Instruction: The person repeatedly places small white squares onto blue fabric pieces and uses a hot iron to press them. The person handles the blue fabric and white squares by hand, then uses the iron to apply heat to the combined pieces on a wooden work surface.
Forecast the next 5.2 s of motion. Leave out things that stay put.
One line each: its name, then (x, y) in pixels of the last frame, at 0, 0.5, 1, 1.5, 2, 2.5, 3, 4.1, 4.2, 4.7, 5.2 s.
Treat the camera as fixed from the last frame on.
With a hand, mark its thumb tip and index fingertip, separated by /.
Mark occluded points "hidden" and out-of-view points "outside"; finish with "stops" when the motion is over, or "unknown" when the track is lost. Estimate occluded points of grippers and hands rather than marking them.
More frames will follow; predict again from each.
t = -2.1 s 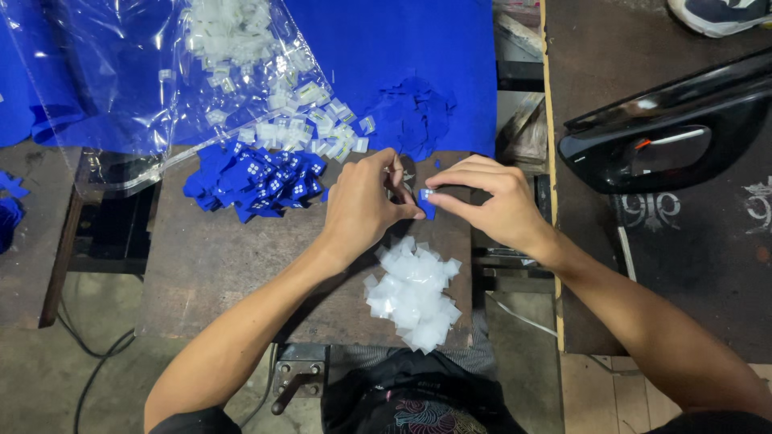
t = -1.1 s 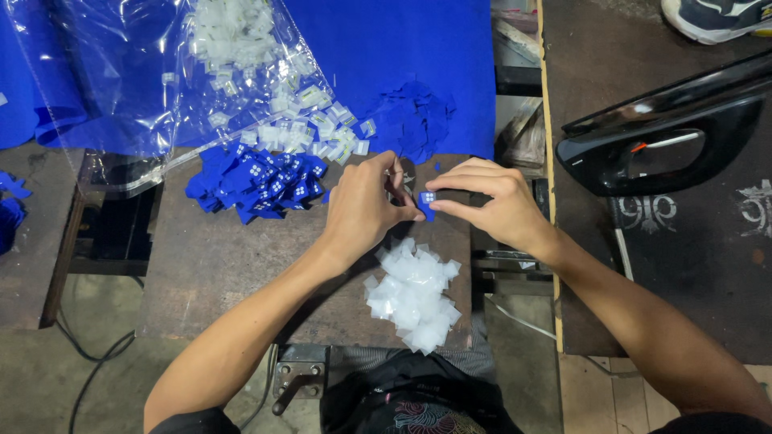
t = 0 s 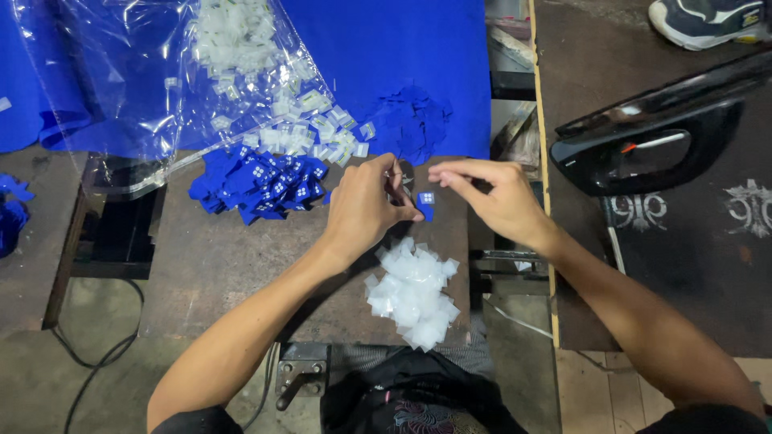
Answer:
black electric iron: (649, 135) (649, 135) (643, 94) (530, 179) (524, 188) (521, 188) (521, 185) (527, 189) (530, 181) (659, 88) (649, 106)
left hand: (417, 218)/(398, 195) (409, 213)/(388, 186) (394, 198)/(374, 173) (383, 210)/(369, 186) (385, 211)/(370, 189) (385, 211)/(370, 191) (377, 205)/(371, 192) (383, 209)/(371, 192) (380, 208)/(372, 193) (414, 211)/(404, 209) (403, 207)/(395, 218)
right hand: (440, 176)/(427, 169) outside/(769, 164) (685, 84)/(686, 99) (499, 188)/(528, 162) (496, 203)/(526, 165) (495, 201)/(527, 163) (493, 197)/(534, 166) (498, 200)/(524, 164) (500, 195)/(550, 168) (713, 37)/(743, 48) (710, 95)/(683, 114)

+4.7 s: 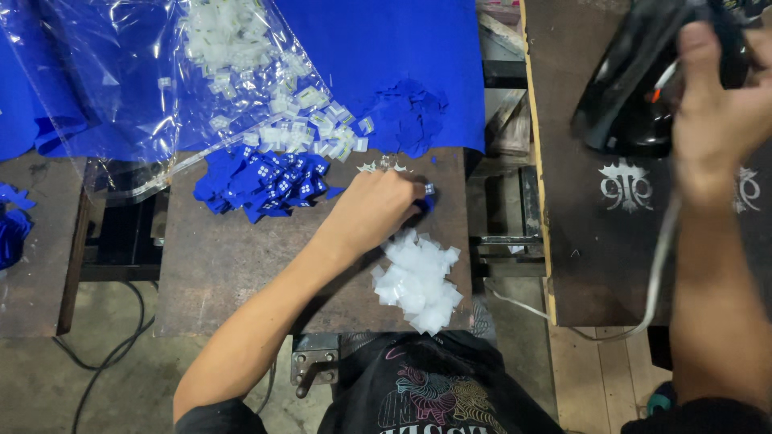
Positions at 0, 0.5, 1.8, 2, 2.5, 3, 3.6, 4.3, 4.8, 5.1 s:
black electric iron: (645, 78) (636, 96) (624, 104) stops
small blue fabric piece: (427, 199) (430, 196) (436, 159) (444, 152) (442, 165) (448, 159) (445, 167) (266, 152) hidden hidden
small white transfer square: (428, 189) (430, 187) (437, 150) (446, 141) (444, 155) (448, 150) (462, 152) (423, 261) hidden hidden
left hand: (415, 204)/(405, 202) (404, 200)/(397, 211) (426, 178)/(421, 180) (439, 169)/(441, 158) (434, 170)/(437, 156) (440, 167)/(444, 152) (436, 169)/(443, 157) (254, 154)/(263, 144) (281, 119)/(290, 113) (283, 133)/(291, 110)
right hand: (695, 29)/(722, 39) (693, 85)/(668, 103) (444, 158)/(438, 162) (452, 155)/(448, 154) (452, 164)/(448, 166) (451, 166)/(453, 149) (472, 145)/(469, 142) (422, 261)/(428, 259) (426, 212)/(419, 208) (433, 195)/(424, 173)

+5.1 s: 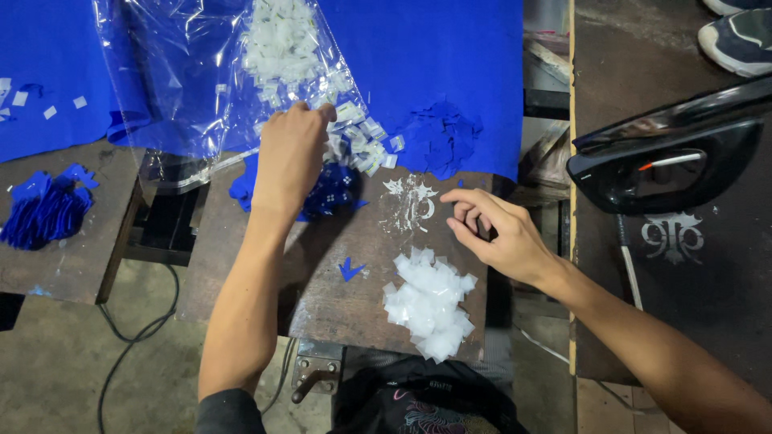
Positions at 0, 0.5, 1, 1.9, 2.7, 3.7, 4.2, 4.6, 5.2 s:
small blue fabric piece: hidden hidden hidden hidden hidden (426, 164) (450, 217) stops
small white transfer square: hidden hidden hidden (436, 166) (481, 183) (482, 184) (479, 186) stops
left hand: (317, 144)/(328, 124) (320, 141)/(332, 123) (319, 146)/(332, 122) (427, 180)/(433, 183) (421, 161)/(406, 135) (421, 158)/(421, 154) (442, 218)/(439, 212) (453, 225)/(451, 219) (450, 224)/(445, 218)
right hand: (452, 221)/(445, 198) (452, 224)/(445, 204) (451, 223)/(444, 204) (470, 202)/(470, 179) (484, 186)/(485, 172) (490, 181)/(482, 173) (484, 184)/(477, 173) stops

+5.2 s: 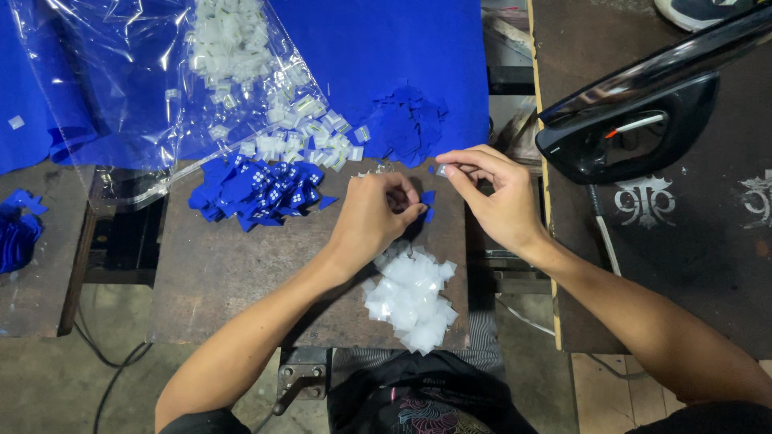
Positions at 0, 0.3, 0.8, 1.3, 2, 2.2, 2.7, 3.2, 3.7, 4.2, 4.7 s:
small white transfer square: (443, 170) (442, 171) (434, 178) (427, 179) (424, 198) stops
left hand: (423, 211)/(417, 206) (420, 212)/(415, 208) (424, 180)/(426, 170) (414, 182)/(423, 174) (412, 226)/(407, 202) (412, 225)/(404, 206) stops
right hand: (446, 167)/(438, 156) (445, 169)/(436, 156) (439, 177)/(433, 156) (425, 191)/(426, 180) (426, 202)/(420, 181) (425, 205)/(417, 181) (425, 206)/(417, 180) (427, 203)/(419, 178) (426, 202)/(419, 181) (430, 187)/(421, 171) (454, 172)/(441, 160)

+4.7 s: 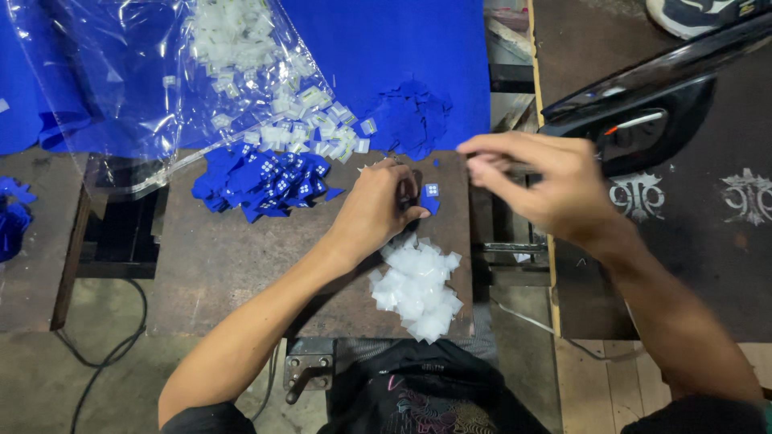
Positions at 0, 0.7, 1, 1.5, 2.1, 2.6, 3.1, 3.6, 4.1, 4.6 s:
black electric iron: (633, 106) (635, 106) (606, 119) (541, 167) (529, 172) (531, 174) (528, 173) (532, 172) (532, 170) (543, 163)
left hand: (424, 215)/(411, 200) (429, 206)/(398, 206) (419, 209)/(369, 208) (416, 214)/(381, 211) (417, 215)/(378, 214) (417, 215)/(373, 217) stops
right hand: (472, 162)/(460, 151) (675, 121)/(666, 125) (632, 49)/(643, 85) (504, 167)/(536, 127) (491, 175)/(530, 145) (494, 177)/(530, 148) (493, 177)/(532, 151) (497, 175)/(527, 144) (496, 175)/(532, 147) (510, 159)/(548, 146)

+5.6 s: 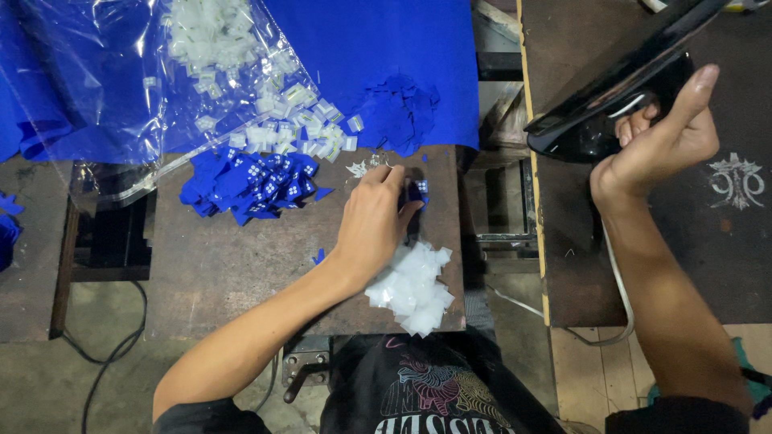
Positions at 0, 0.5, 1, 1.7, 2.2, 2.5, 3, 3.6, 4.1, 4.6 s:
small blue fabric piece: (417, 194) (418, 193) (418, 195) (420, 191) (416, 189) (426, 173) (429, 171) (427, 166) (416, 160) (258, 154)
small white transfer square: (422, 186) (423, 185) (421, 188) (421, 186) (417, 183) (427, 167) (430, 160) (429, 160) (442, 151) (409, 252)
left hand: (414, 205)/(409, 181) (414, 207)/(421, 181) (409, 209)/(417, 182) (412, 203)/(409, 175) (410, 200)/(412, 167) (418, 186)/(420, 142) (426, 173)/(427, 165) (422, 165)/(429, 159) (404, 159)/(411, 153) (255, 150)/(259, 143)
right hand: (709, 80)/(656, 126) (716, 119)/(664, 128) (506, 192)/(506, 189) (446, 163)/(452, 158) (444, 166)/(434, 154) (434, 175)/(429, 144) (436, 171)/(440, 151) (437, 163)/(434, 152) (450, 152)/(446, 145) (412, 254)/(416, 253)

